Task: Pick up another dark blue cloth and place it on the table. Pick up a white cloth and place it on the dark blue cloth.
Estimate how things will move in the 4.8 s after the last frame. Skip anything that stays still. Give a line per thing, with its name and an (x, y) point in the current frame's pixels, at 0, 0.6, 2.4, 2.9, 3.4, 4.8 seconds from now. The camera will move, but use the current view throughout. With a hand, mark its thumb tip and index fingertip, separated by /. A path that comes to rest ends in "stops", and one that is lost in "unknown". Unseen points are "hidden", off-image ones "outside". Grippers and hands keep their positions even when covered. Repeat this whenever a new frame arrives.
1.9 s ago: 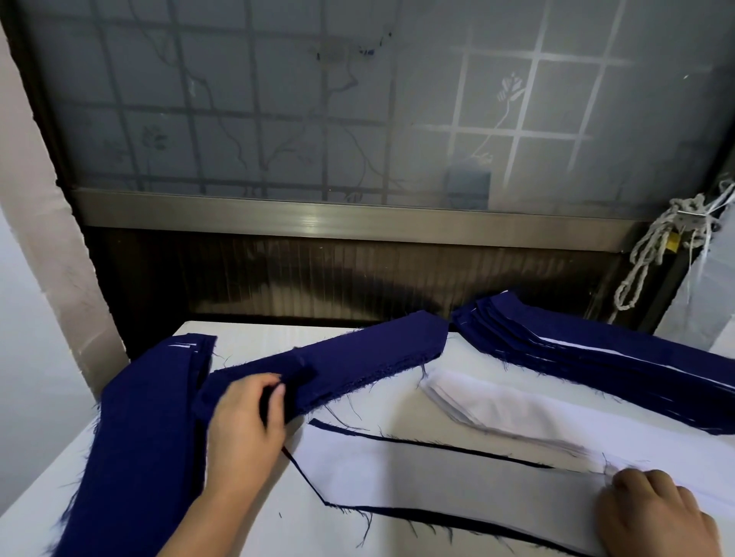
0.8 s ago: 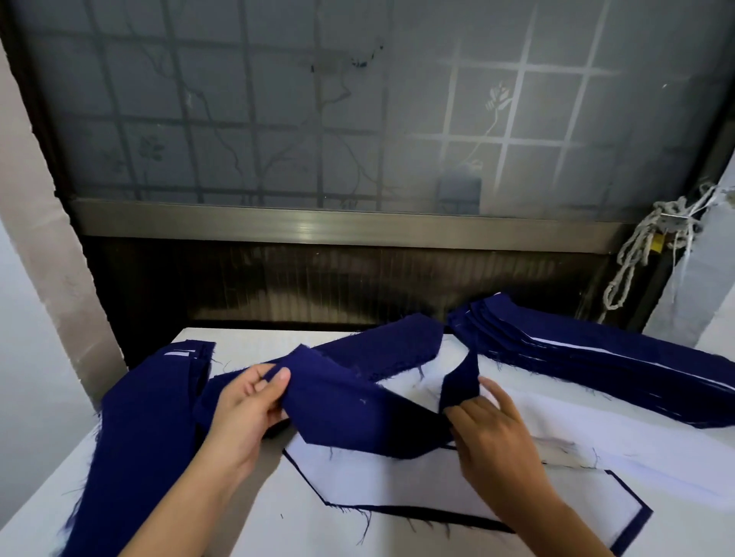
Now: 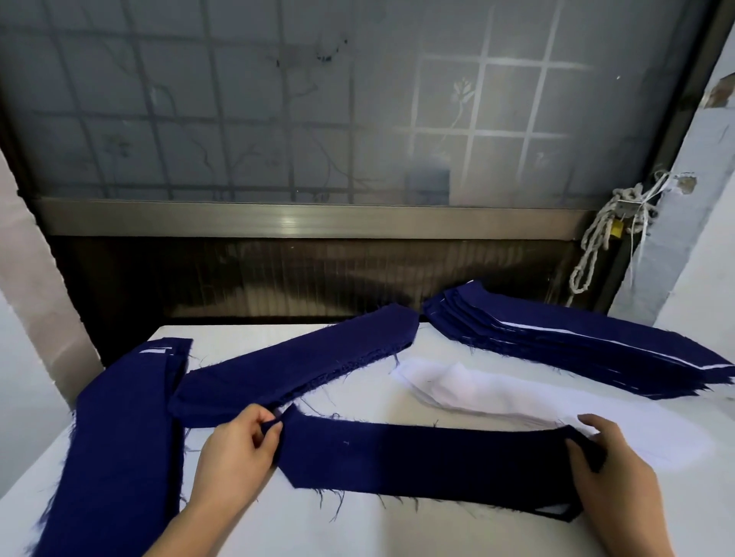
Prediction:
dark blue cloth strip: (427, 463) (429, 462) (227, 469) (113, 494) (124, 495) (114, 440)
dark blue cloth strip: (296, 362) (296, 362) (296, 362) (296, 362) (296, 362) (287, 340)
left hand: (277, 423)/(274, 430) (278, 425)/(272, 430) (132, 382)/(123, 346) (112, 372)/(118, 342) (202, 356)/(199, 356) (219, 365)/(211, 350)
right hand: (570, 449)/(579, 421) (579, 466)/(577, 431) unknown

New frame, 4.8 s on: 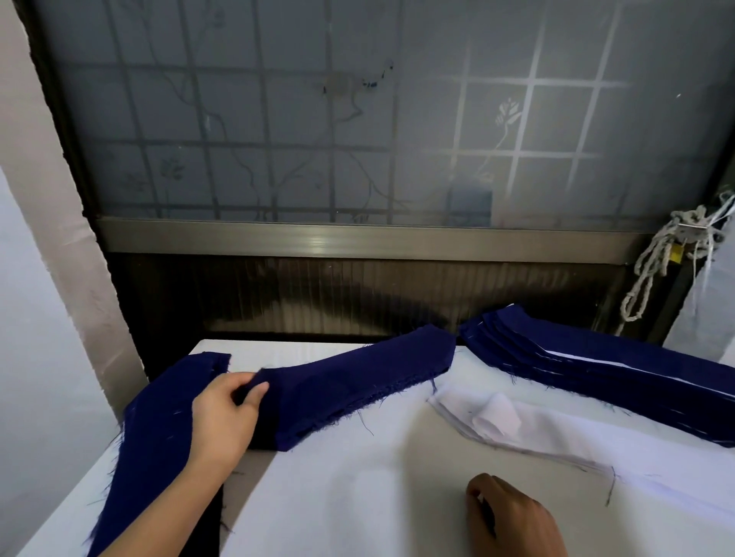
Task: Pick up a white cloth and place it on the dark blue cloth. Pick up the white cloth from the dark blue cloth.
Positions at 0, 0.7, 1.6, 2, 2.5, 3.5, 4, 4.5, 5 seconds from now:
dark blue cloth strip: (345, 379) (472, 491) (492, 514) (501, 511) (499, 498) (511, 495) (529, 523) stops
white cloth strip: (597, 446) (597, 446) (597, 446) (597, 446) (609, 446) (613, 445) (511, 474) (511, 482) (471, 487)
left hand: (260, 386)/(253, 370) (314, 417)/(320, 416) (337, 441)/(332, 436) (354, 466)/(355, 466) (358, 456)/(352, 466) (363, 457)/(358, 461) (381, 474)/(370, 478) (348, 467)/(361, 454) (349, 453)/(355, 461)
right hand: (470, 531)/(476, 517) (495, 494)/(481, 493) (652, 523)/(665, 505) (521, 409)/(533, 397) (517, 421)/(514, 414) (509, 411)/(503, 415) (396, 480)/(396, 479) (406, 500)/(386, 458) (538, 504)/(523, 470)

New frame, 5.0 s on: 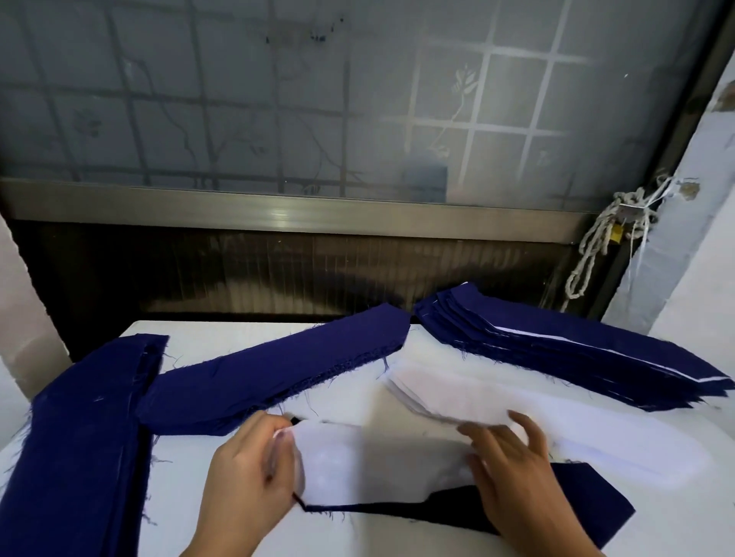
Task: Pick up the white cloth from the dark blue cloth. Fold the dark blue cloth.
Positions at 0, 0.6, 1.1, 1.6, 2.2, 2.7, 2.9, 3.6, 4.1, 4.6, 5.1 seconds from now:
white cloth strip: (408, 462) (422, 467) (397, 488) (409, 497) (447, 479) (433, 483) (434, 481) stops
left hand: (286, 435)/(292, 442) (330, 463)/(335, 444) (321, 454)/(337, 445) (316, 463)/(334, 459) (278, 422)/(257, 466) (283, 436)/(270, 461) (286, 430)/(271, 454) (281, 431)/(268, 459) (271, 432)/(266, 436) (290, 436)/(285, 449) (291, 435)/(286, 446)
right hand: (478, 474)/(464, 442) (480, 453)/(476, 462) (456, 540)/outside (481, 527)/(477, 542) (578, 492)/(576, 466) (586, 514)/(576, 484) (586, 502)/(582, 473) (585, 483)/(582, 459) (601, 494)/(592, 467) (499, 415)/(493, 406) (445, 387)/(439, 391)

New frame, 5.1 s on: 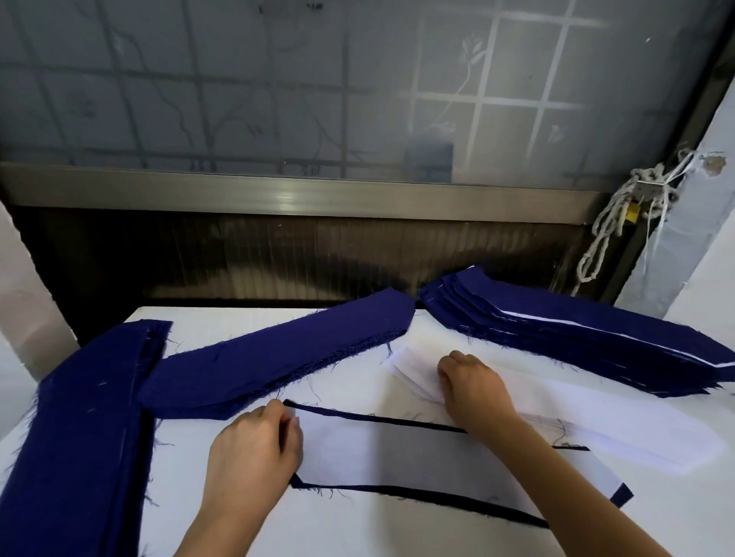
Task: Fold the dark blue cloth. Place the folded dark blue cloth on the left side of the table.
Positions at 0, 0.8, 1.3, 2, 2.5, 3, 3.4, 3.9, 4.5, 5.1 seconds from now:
white cloth strip: (439, 462) (432, 460) (485, 493) hidden hidden hidden hidden hidden hidden hidden
white cloth strip: (557, 408) (545, 387) (462, 447) (426, 449) (438, 468) (438, 472) (457, 476) (465, 471) (459, 472) (440, 483)
dark blue cloth strip: (278, 353) (278, 353) (278, 353) (278, 353) (278, 353) (278, 353) (278, 353) (295, 346) (299, 342) (342, 352)
left hand: (292, 419)/(287, 431) (300, 408)/(295, 426) (298, 424)/(306, 432) (284, 403)/(275, 419) (280, 407)/(279, 419) (280, 418)/(275, 424) (272, 424)/(261, 427) (186, 365)/(183, 380) (223, 381)/(209, 349) (325, 422)/(322, 421)
right hand: (449, 373)/(444, 376) (458, 366)/(454, 367) (335, 454)/(328, 428) (564, 490)/(541, 439) (600, 467)/(595, 442) (598, 485)/(598, 451) (604, 482)/(602, 437) (589, 449)/(594, 411) (582, 448)/(586, 412) (458, 466)/(463, 415)

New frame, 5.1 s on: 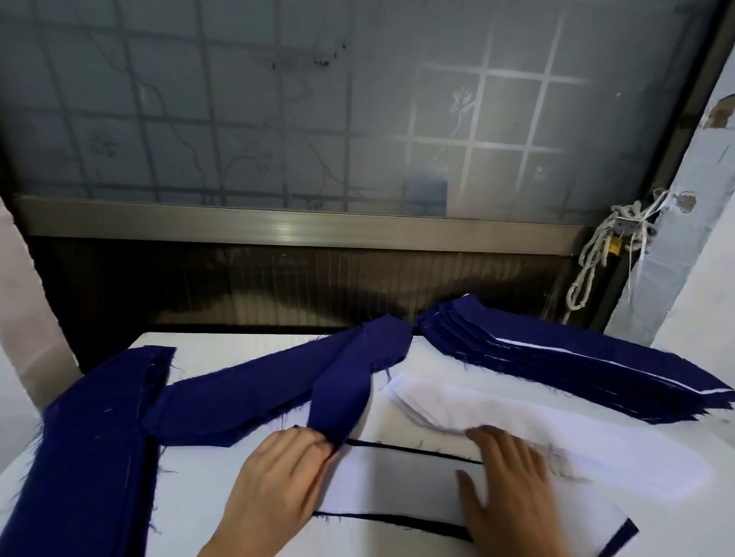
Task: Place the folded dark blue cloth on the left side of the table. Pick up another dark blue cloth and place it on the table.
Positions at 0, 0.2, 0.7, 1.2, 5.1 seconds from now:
dark blue cloth strip: (345, 379) (341, 376) (373, 439) (442, 468) (80, 466)
left hand: (329, 449)/(326, 448) (324, 448)/(326, 446) (263, 416)/(258, 421) (279, 422)/(275, 422) unknown
right hand: (458, 494)/(462, 442) (341, 467)/(329, 395) (495, 444)/(487, 444) (625, 483)/(630, 465) unknown

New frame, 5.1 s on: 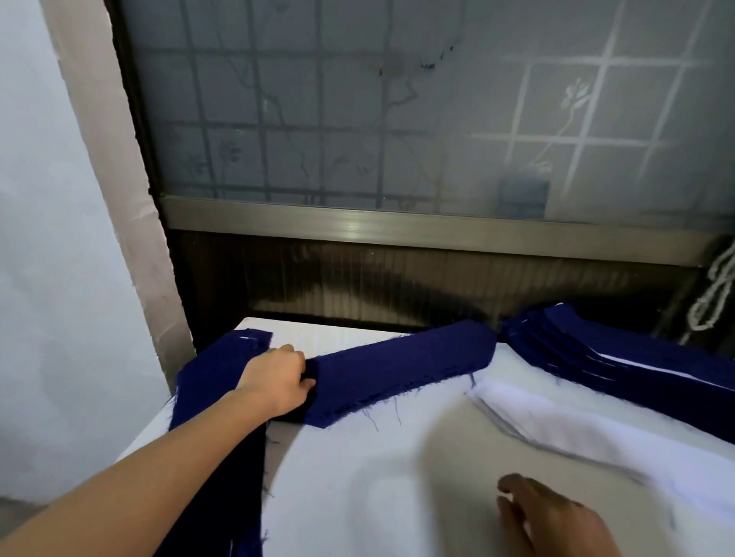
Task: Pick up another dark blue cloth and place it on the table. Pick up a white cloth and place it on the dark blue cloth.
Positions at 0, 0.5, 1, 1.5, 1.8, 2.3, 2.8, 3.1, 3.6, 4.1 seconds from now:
dark blue cloth strip: (379, 370) (394, 368) (414, 371) (497, 419) (505, 426) (513, 458) (524, 499) (528, 499) (536, 500) (538, 497)
white cloth strip: (626, 446) (626, 446) (626, 446) (626, 446) (626, 446) (626, 446) (626, 446) (626, 446) (626, 446) (685, 464)

